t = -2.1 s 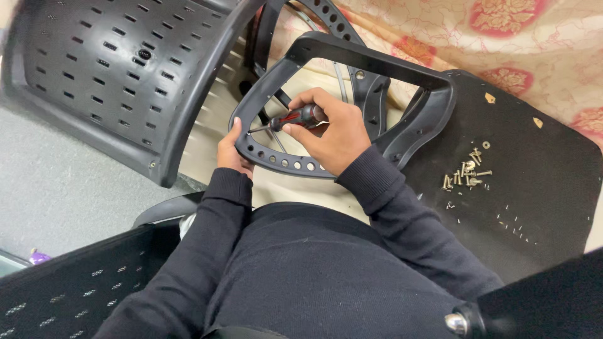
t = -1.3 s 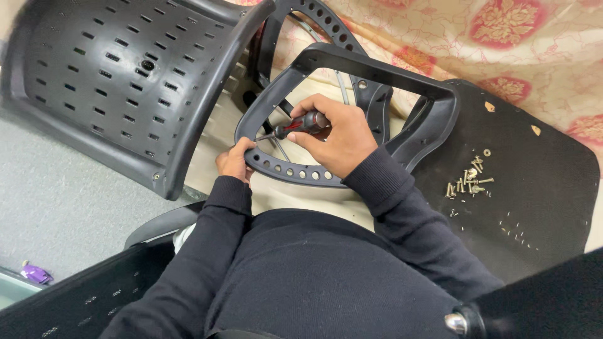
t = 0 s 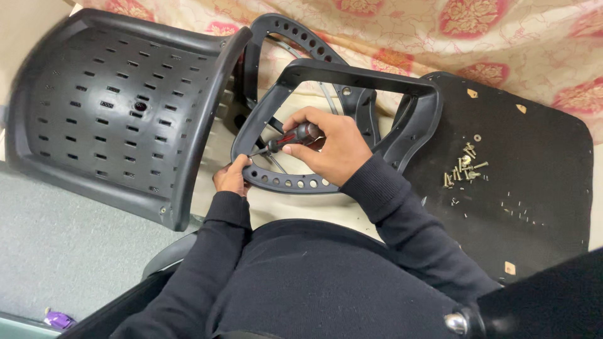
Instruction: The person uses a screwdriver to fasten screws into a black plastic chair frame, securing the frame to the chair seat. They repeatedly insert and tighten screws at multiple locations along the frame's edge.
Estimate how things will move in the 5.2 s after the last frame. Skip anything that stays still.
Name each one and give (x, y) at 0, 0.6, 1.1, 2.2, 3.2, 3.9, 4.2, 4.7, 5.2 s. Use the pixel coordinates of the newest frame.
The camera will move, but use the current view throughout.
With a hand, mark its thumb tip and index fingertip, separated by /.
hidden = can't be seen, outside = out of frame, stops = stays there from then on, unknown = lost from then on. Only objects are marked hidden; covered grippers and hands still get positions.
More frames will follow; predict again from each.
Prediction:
red and black screwdriver: (292, 137) (285, 141) (285, 149) (276, 145) (275, 157) (271, 152) (275, 167) (263, 169) (273, 165)
black plastic armrest frame: (361, 78) (353, 77) (353, 78) (351, 78) (350, 73) (352, 76) (348, 77) (347, 78) (341, 86)
left hand: (247, 159)/(248, 161) (244, 171)/(246, 170) (243, 172)/(243, 173) (252, 178)/(247, 176) (253, 177)/(247, 175) (256, 178)/(249, 177) (257, 180)/(249, 178) (257, 181)/(248, 177) (257, 192)/(250, 189)
right hand: (288, 150)/(290, 129) (283, 151)/(284, 132) (283, 160)/(282, 141) (267, 142)/(296, 141) (286, 164)/(272, 148) (280, 161)/(274, 138) (263, 172)/(298, 170) (275, 176)/(261, 160) (260, 177)/(283, 162)

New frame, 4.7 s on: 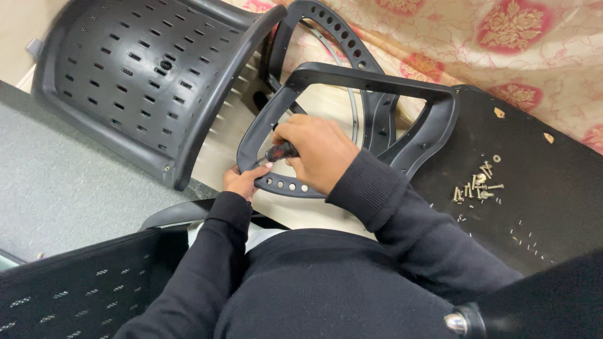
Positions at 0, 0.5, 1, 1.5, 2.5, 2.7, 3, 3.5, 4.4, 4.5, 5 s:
red and black screwdriver: (278, 153) (288, 151) (273, 160) (266, 169) (271, 174) (271, 171) (269, 175) (269, 170) (269, 175) stops
black plastic armrest frame: (377, 81) (369, 87) (369, 91) (370, 92) (367, 96) (367, 96) (365, 96) (362, 96) stops
left hand: (267, 166)/(260, 161) (266, 177)/(259, 173) (265, 179)/(259, 175) (258, 178)/(258, 177) (253, 185)/(252, 181) (254, 185)/(252, 181) (252, 186)/(252, 181) (252, 187)/(251, 183) (254, 189)/(252, 181) stops
right hand: (288, 161)/(277, 143) (273, 160)/(298, 150) (282, 171)/(271, 155) (254, 175)/(282, 170) (282, 182)/(275, 170) (284, 181)/(272, 167) (274, 187)/(284, 175) (277, 179)/(269, 154) (283, 185)/(274, 171) (275, 186)/(273, 172) (259, 183)/(280, 172)

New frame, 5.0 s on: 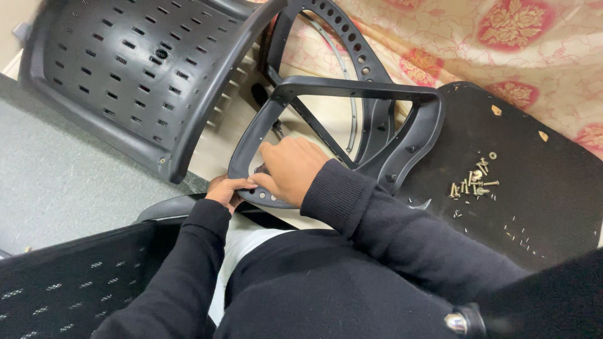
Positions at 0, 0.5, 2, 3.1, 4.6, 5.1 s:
red and black screwdriver: (263, 169) (266, 170) (266, 161) (274, 164) (312, 137) (319, 188)
left hand: (251, 184)/(250, 174) (252, 185)/(248, 178) (256, 183)/(250, 176) (255, 180)/(246, 176) (205, 154)/(234, 154) (214, 146)/(243, 145)
right hand: (257, 178)/(278, 166) (266, 178)/(289, 173) (285, 163)/(271, 154) (271, 170)/(289, 163) (317, 172)/(308, 155) (305, 205)/(320, 194)

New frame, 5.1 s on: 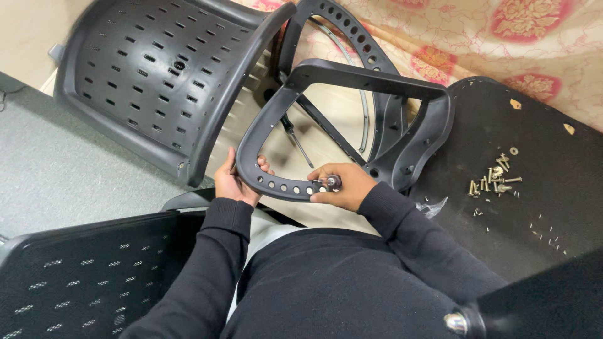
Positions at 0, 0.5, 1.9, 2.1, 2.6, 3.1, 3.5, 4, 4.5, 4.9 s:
red and black screwdriver: (329, 183) (321, 180) (486, 183) (507, 217) (491, 215) (492, 217) (485, 208) (480, 215) (449, 181) (393, 164)
black plastic armrest frame: (373, 80) (377, 65) (381, 58) (379, 61) (386, 60) (397, 63) (384, 56) (382, 57) (366, 60) (370, 60)
left hand: (228, 147)/(256, 146) (230, 129)/(257, 132) (298, 149)/(285, 151) (295, 148)/(280, 155) (300, 146)/(245, 147) (329, 178)/(290, 132) (315, 169)/(307, 154) (323, 161)/(319, 156) (315, 168)/(314, 163) (302, 169)/(306, 161)
right hand: (316, 200)/(330, 189) (320, 193)/(328, 177) (448, 184)/(452, 185) (473, 215)/(476, 218) (462, 218)/(470, 219) (464, 220)/(470, 218) (461, 212)/(466, 213) (455, 214)/(457, 215) (421, 176)/(423, 176) (367, 168)/(369, 166)

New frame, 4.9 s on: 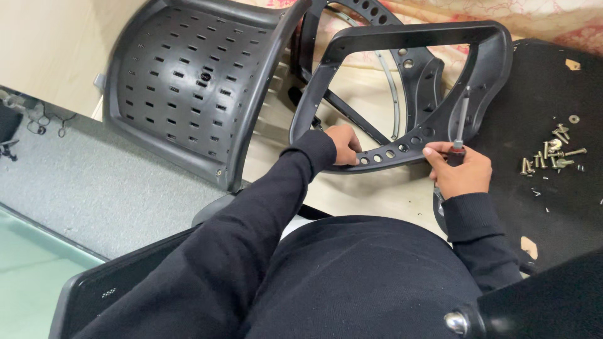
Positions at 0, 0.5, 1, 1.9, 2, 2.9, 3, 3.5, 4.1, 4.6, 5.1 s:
red and black screwdriver: (458, 141) (378, 140) (375, 133) (378, 138) (379, 138) (373, 147) (375, 147) (382, 135) (393, 134) (399, 134) (392, 139)
black plastic armrest frame: (416, 35) (407, 32) (409, 34) (412, 39) (413, 39) (405, 52) (406, 50) (398, 31) (395, 28) (392, 29) (390, 29)
left hand: (356, 161)/(357, 152) (347, 151)/(353, 150) (327, 137)/(341, 138) (360, 159)/(358, 155) (361, 159)/(358, 156) (359, 175)/(357, 171) (360, 175)/(358, 172) (370, 158)/(371, 161) (375, 150)/(376, 154) stops
right hand: (428, 149)/(429, 147) (364, 154)/(365, 150) (366, 152)/(366, 148) (368, 155)/(372, 150) (369, 155)/(373, 150) (370, 171)/(377, 167) (371, 170)/(374, 166) (383, 153)/(384, 147) (391, 147)/(393, 143) stops

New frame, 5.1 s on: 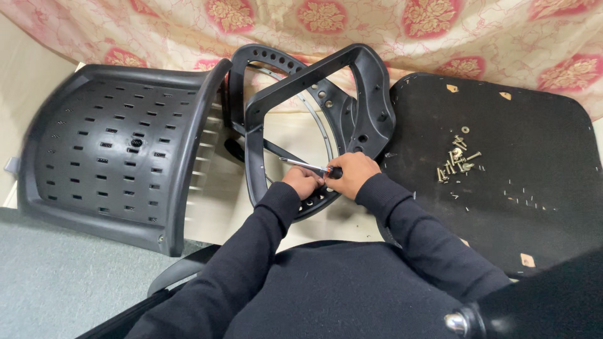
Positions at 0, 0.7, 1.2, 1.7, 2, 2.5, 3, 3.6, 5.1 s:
red and black screwdriver: (327, 170) (328, 168) (330, 166) (330, 166) (332, 166) (348, 153) (385, 148) (385, 150) (365, 161)
right hand: (326, 179)/(329, 174) (327, 178)/(330, 172) (327, 180)/(331, 175) (327, 180)/(330, 176) (329, 181)/(330, 176) (354, 169)/(353, 147) (385, 153)/(398, 142) (381, 153)/(391, 127) (354, 172)/(363, 152)

